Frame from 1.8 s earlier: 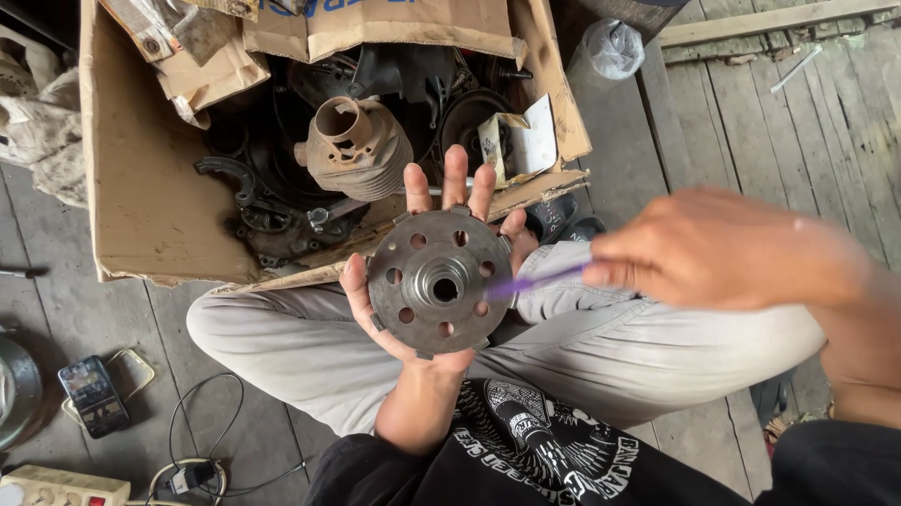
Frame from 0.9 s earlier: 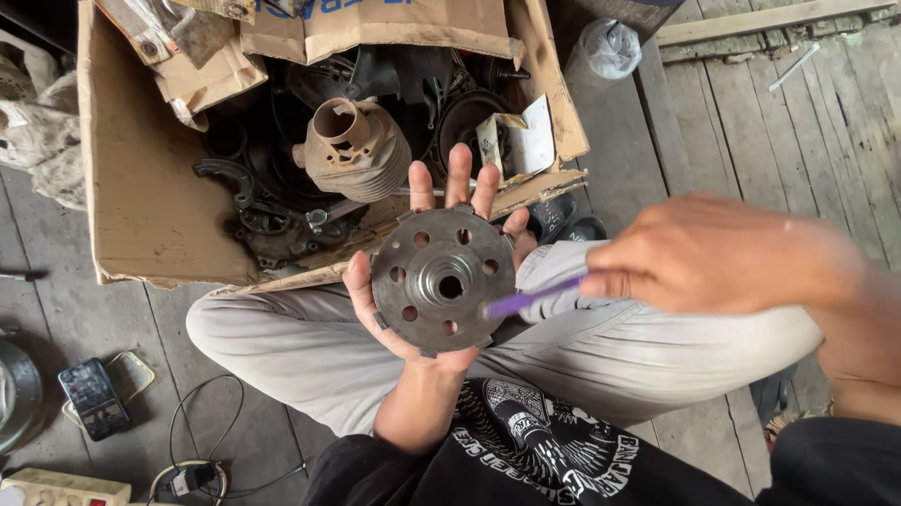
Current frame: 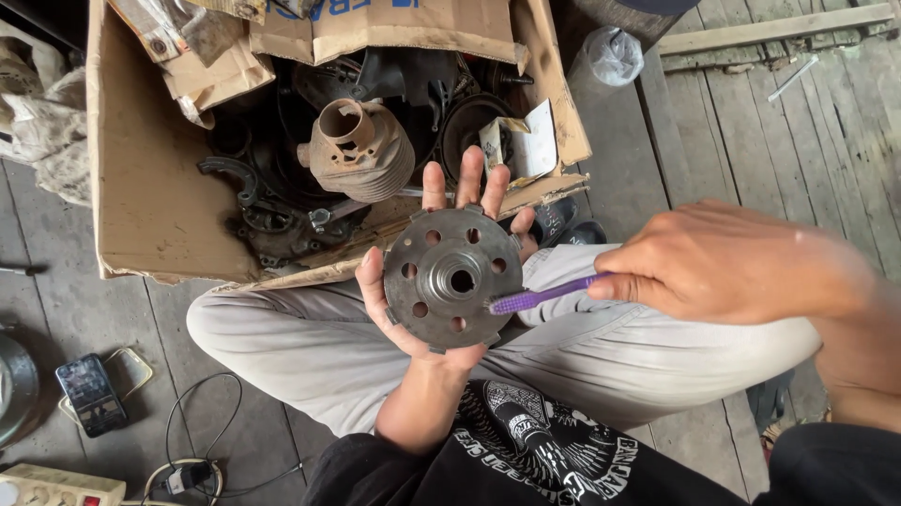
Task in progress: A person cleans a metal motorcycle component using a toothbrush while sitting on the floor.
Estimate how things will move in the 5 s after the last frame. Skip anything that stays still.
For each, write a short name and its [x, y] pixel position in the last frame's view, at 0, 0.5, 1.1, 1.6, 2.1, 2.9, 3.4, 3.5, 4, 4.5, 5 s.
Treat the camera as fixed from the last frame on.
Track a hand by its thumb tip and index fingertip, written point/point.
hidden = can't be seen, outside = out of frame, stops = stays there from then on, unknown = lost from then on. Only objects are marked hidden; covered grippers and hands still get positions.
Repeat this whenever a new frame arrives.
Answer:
purple toothbrush: [552, 292] [557, 244] [553, 268] [559, 231] [556, 261] [552, 288] [555, 235] [549, 276] [551, 245] [557, 244] [551, 287]
right hand: [606, 294]/[632, 307] [608, 247]/[673, 278] [601, 267]/[656, 289] [606, 233]/[637, 247] [607, 261]/[642, 278] [600, 293]/[647, 303] [603, 235]/[642, 260] [599, 281]/[638, 291] [597, 249]/[647, 271] [607, 240]/[647, 264] [596, 286]/[633, 296]

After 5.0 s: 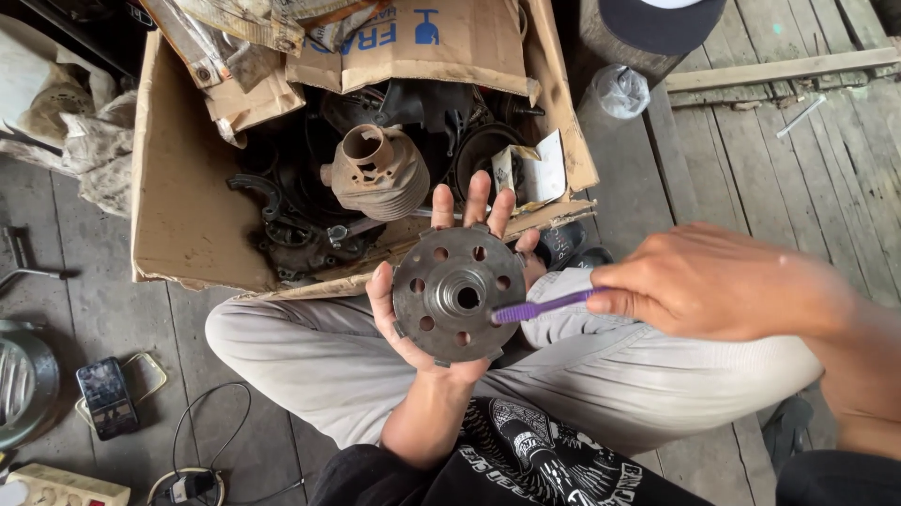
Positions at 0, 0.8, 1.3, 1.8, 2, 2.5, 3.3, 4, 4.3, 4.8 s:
purple toothbrush: [555, 304] [557, 287] [559, 260] [563, 251] [555, 293] [549, 274] [542, 293] [554, 257] [558, 268] [553, 294]
right hand: [599, 304]/[634, 315] [600, 293]/[648, 309] [602, 261]/[647, 292] [603, 255]/[651, 269] [601, 291]/[630, 306] [592, 277]/[653, 296] [590, 294]/[637, 303] [600, 261]/[640, 271] [604, 268]/[631, 284] [598, 299]/[633, 306]

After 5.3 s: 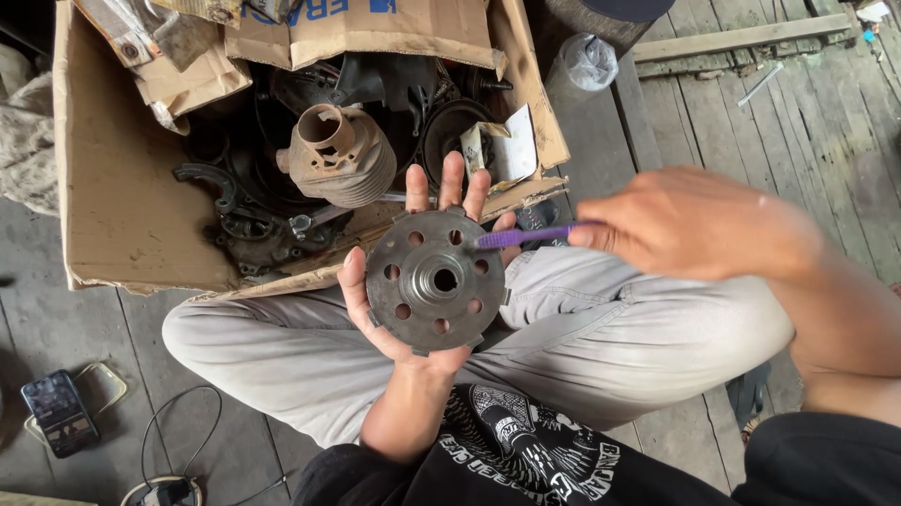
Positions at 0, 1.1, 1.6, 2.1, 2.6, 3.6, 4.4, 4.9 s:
purple toothbrush: [538, 235] [534, 293] [536, 244] [540, 256] [536, 286] [537, 259] [537, 241] [533, 276]
right hand: [580, 233]/[629, 256] [578, 293]/[618, 294] [582, 242]/[626, 257] [590, 252]/[629, 268] [582, 287]/[603, 282] [583, 259]/[609, 270] [583, 240]/[611, 255] [580, 271]/[607, 286]

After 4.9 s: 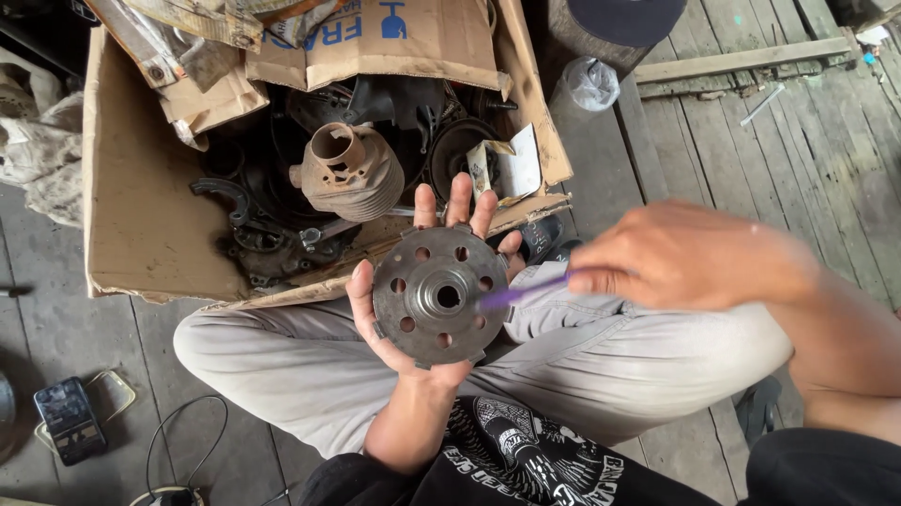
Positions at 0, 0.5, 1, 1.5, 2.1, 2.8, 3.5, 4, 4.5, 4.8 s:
purple toothbrush: [534, 288] [534, 275] [537, 270] [538, 290] [537, 278] [539, 292] [543, 261] [541, 292] [548, 248] [548, 251]
right hand: [579, 284]/[606, 299] [578, 276]/[617, 289] [583, 267]/[616, 284] [583, 289]/[609, 302] [583, 274]/[611, 293] [584, 292]/[597, 297] [588, 261]/[612, 279] [586, 295]/[619, 306] [587, 255]/[632, 265] [586, 253]/[629, 266]

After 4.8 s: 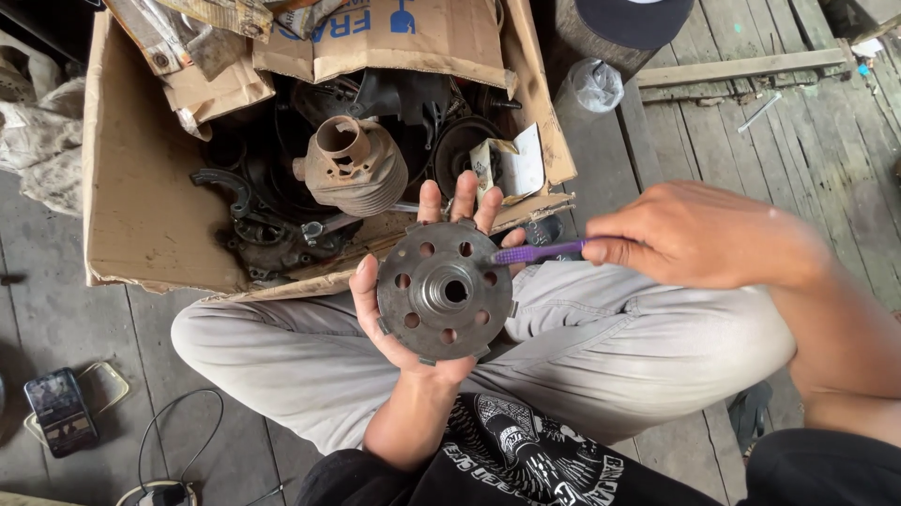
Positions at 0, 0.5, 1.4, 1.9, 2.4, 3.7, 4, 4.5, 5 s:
purple toothbrush: [552, 250] [548, 274] [544, 288] [543, 255] [548, 254] [547, 282] [545, 292] [548, 259] [549, 271]
right hand: [590, 254]/[632, 267] [592, 270]/[605, 289] [588, 290]/[611, 303] [586, 255]/[623, 277] [593, 249]/[613, 273] [591, 285]/[629, 295] [586, 293]/[629, 305] [587, 258]/[627, 281] [593, 270]/[618, 286]

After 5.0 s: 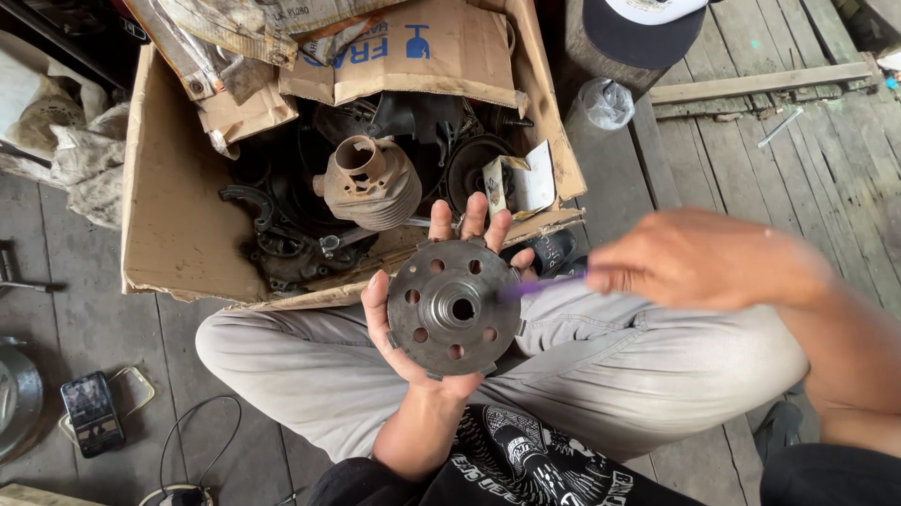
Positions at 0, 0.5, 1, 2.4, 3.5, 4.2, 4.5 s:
purple toothbrush: [553, 282] [550, 305] [551, 265] [542, 272] [540, 313] [542, 303] [546, 273]
right hand: [596, 282]/[622, 299] [592, 307]/[621, 319] [592, 262]/[639, 286] [585, 271]/[612, 292] [583, 314]/[618, 322] [589, 290]/[628, 308] [591, 271]/[635, 293]

